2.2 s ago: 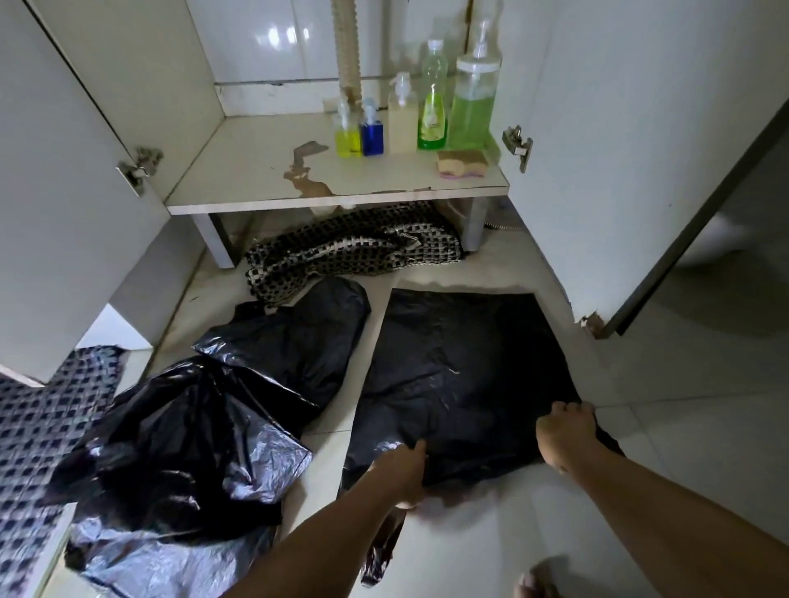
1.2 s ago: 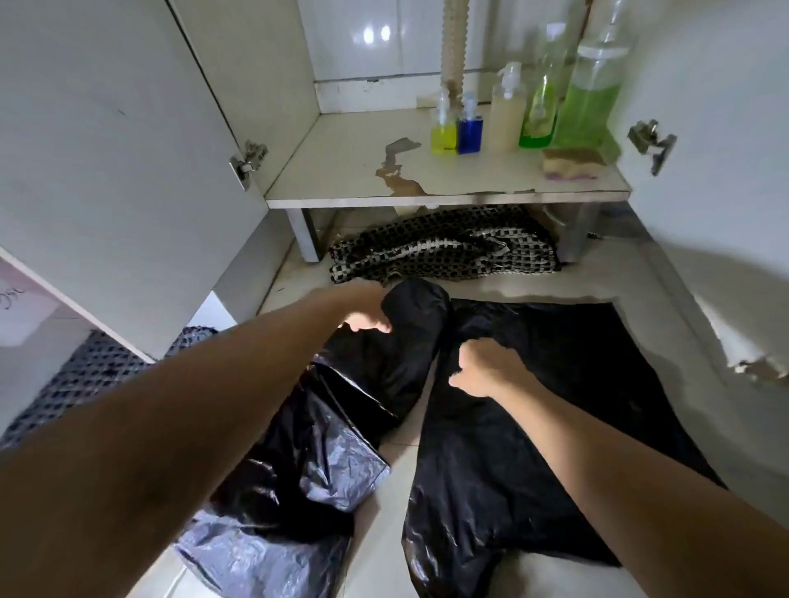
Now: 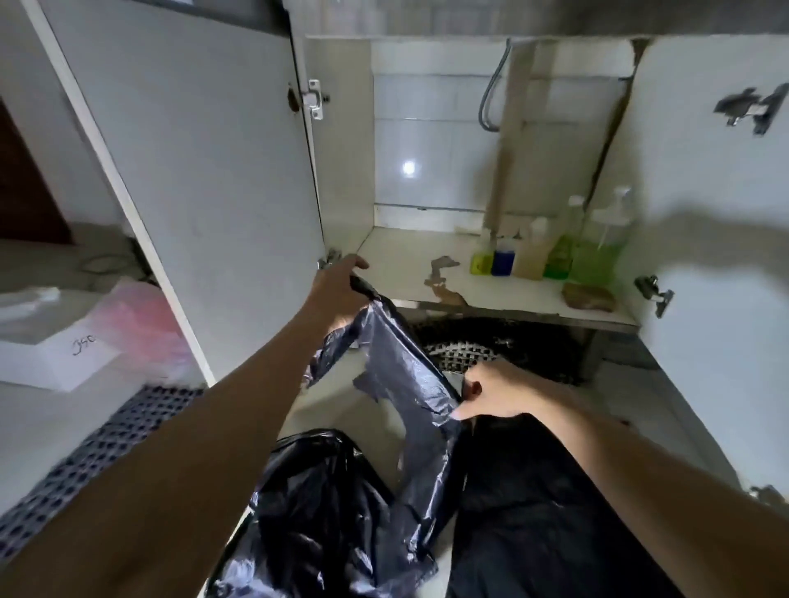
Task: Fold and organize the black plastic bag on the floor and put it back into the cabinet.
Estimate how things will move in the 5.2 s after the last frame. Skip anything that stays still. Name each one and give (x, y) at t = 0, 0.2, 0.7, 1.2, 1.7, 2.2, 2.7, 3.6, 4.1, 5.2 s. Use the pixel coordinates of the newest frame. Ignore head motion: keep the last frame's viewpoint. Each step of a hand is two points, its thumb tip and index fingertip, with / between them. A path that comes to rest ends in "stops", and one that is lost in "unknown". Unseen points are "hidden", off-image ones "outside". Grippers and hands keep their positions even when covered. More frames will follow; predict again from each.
black plastic bag: (413, 407) (429, 407) (503, 376) (556, 390) (557, 348) (599, 381) (614, 354) outside outside outside
black plastic bag: hidden hidden hidden hidden hidden hidden hidden (420, 485) (420, 485) (453, 359)
left hand: (363, 300)/(367, 273) (431, 271)/(458, 214) (469, 293)/(483, 290) (528, 356)/(521, 331) (506, 290)/(531, 297) (505, 353)/(524, 331) (519, 270)/(522, 262) (528, 550)/(532, 532) outside/(536, 571) (408, 329)/(406, 324)
right hand: (450, 412)/(477, 400) (442, 323)/(470, 321) (558, 245)/(558, 261) (627, 248)/(621, 255) (632, 264)/(638, 196) (617, 331)/(612, 325) (679, 290)/(680, 286) (702, 574)/(686, 560) outside (496, 325)/(502, 339)

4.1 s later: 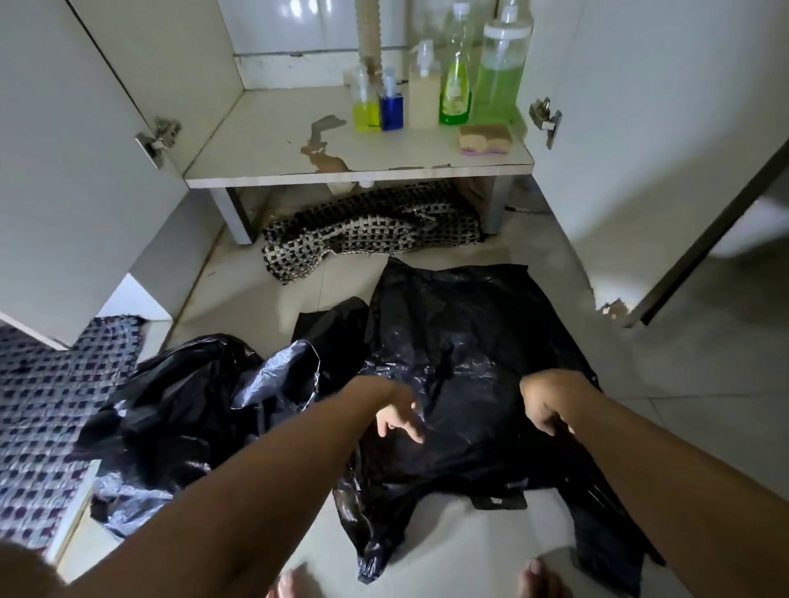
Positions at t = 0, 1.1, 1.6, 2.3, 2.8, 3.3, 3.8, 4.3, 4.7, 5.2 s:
black plastic bag: (296, 370) (283, 229) (314, 243) (374, 174) (267, 245) (293, 266) (417, 273) (467, 177) (448, 301) (458, 390)
left hand: (424, 438)/(415, 416) (234, 204)/(235, 199) (324, 52)/outside (337, 150)/(341, 145) (321, 106)/(345, 104) (319, 169)/(328, 157) (341, 193)/(337, 180) (372, 159)/(380, 150) (364, 361)/(382, 344) (399, 506)/(377, 458)
right hand: (551, 435)/(554, 426) (319, 177)/(330, 194) (341, 123)/(360, 129) (417, 18)/(407, 39) (380, 122)/(351, 8) (369, 186)/(387, 183) (491, 150)/(499, 154) (567, 132)/(586, 136) (553, 311)/(554, 316) (576, 474)/(562, 429)

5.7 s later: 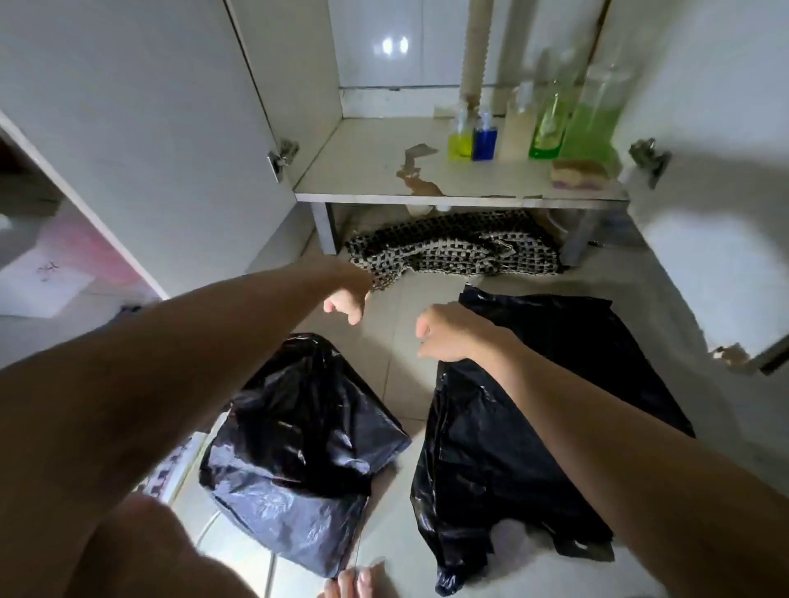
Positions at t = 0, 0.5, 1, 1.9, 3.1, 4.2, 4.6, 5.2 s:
black plastic bag: (302, 432) (282, 425) (263, 431) (317, 396) (268, 355) (543, 165) (534, 228) (514, 255)
left hand: (357, 322)/(360, 301) (255, 408)/(231, 395) (228, 345)/(235, 343) (277, 377)/(288, 342) (221, 237)/(223, 243) (473, 199)/(472, 177) (449, 123)/(450, 137) (464, 177)/(492, 163)
right hand: (433, 351)/(435, 351) (261, 463)/(295, 435) (274, 391)/(294, 402) (355, 337)/(350, 340) (343, 303)/(335, 299) (614, 58)/(599, 79) (672, 114)/(699, 101) (558, 165)/(552, 156)

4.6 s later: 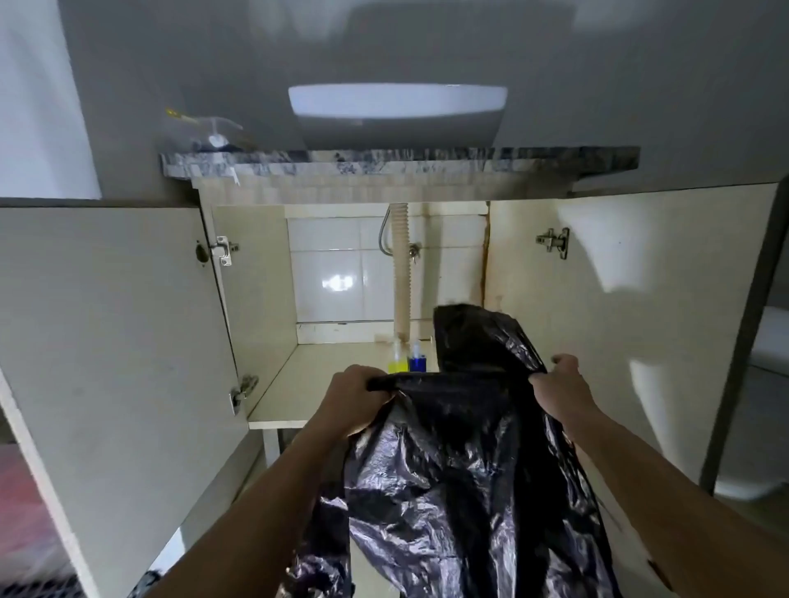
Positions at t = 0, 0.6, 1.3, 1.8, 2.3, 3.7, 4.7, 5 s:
black plastic bag: (462, 469) (450, 497) (488, 483) (485, 419) (510, 559) outside stops
left hand: (389, 388)/(391, 397) (404, 429)/(423, 416) (361, 399)/(377, 382) (398, 400)/(406, 401) outside/(446, 582) outside outside outside
right hand: (533, 378)/(547, 367) (470, 414)/(465, 406) (533, 382)/(534, 386) (532, 358)/(528, 353) outside outside outside outside

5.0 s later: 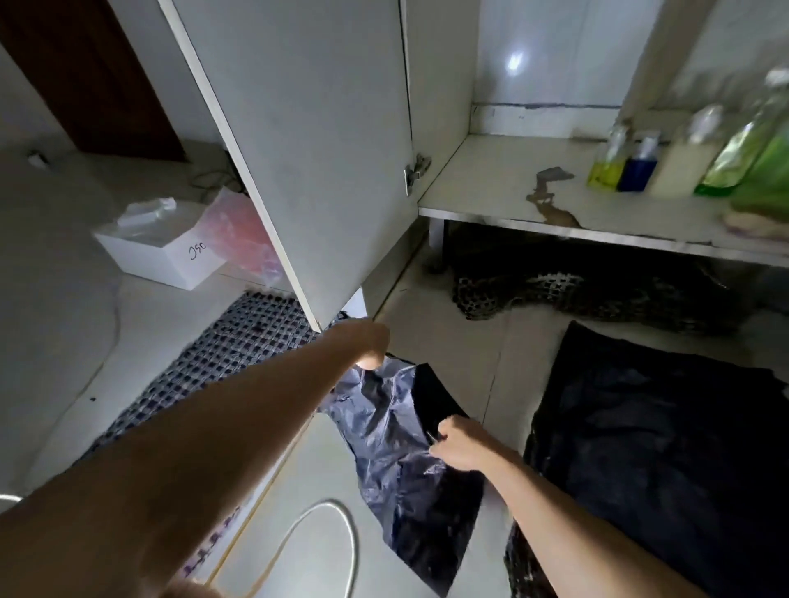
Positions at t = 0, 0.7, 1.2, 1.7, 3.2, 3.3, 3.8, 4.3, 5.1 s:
black plastic bag: (407, 456) (698, 238) (708, 283) (761, 335) (697, 383) (692, 366) (685, 322) (705, 301) (701, 314)
left hand: (362, 351)/(368, 347) (691, 11)/outside outside outside (636, 230)/(616, 197) (637, 181)/(610, 167) (590, 147)/(568, 163) (710, 284)/(743, 141) (660, 209)/(654, 212)
right hand: (436, 447)/(449, 450) outside outside outside outside outside outside outside outside

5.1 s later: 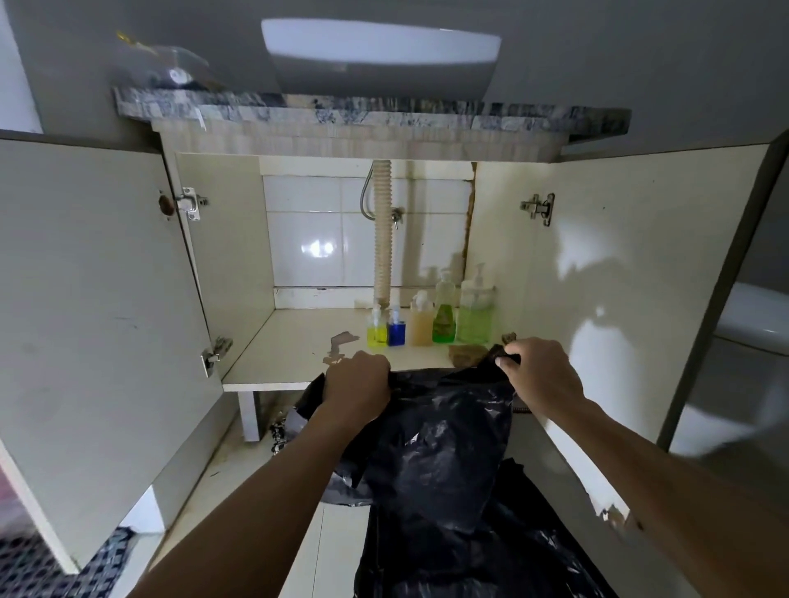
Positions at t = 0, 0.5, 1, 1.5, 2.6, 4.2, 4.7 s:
black plastic bag: (432, 438) (437, 445) (437, 462) (447, 440) (474, 468) outside hidden
left hand: (373, 377)/(374, 378) (363, 385)/(364, 384) (381, 374)/(385, 374) (356, 389)/(367, 379) (413, 495)/(410, 478) outside unknown
right hand: (503, 355)/(506, 363) (524, 316)/(517, 320) (439, 406)/(434, 371) (468, 381)/(470, 382) (534, 448)/(523, 439) outside unknown

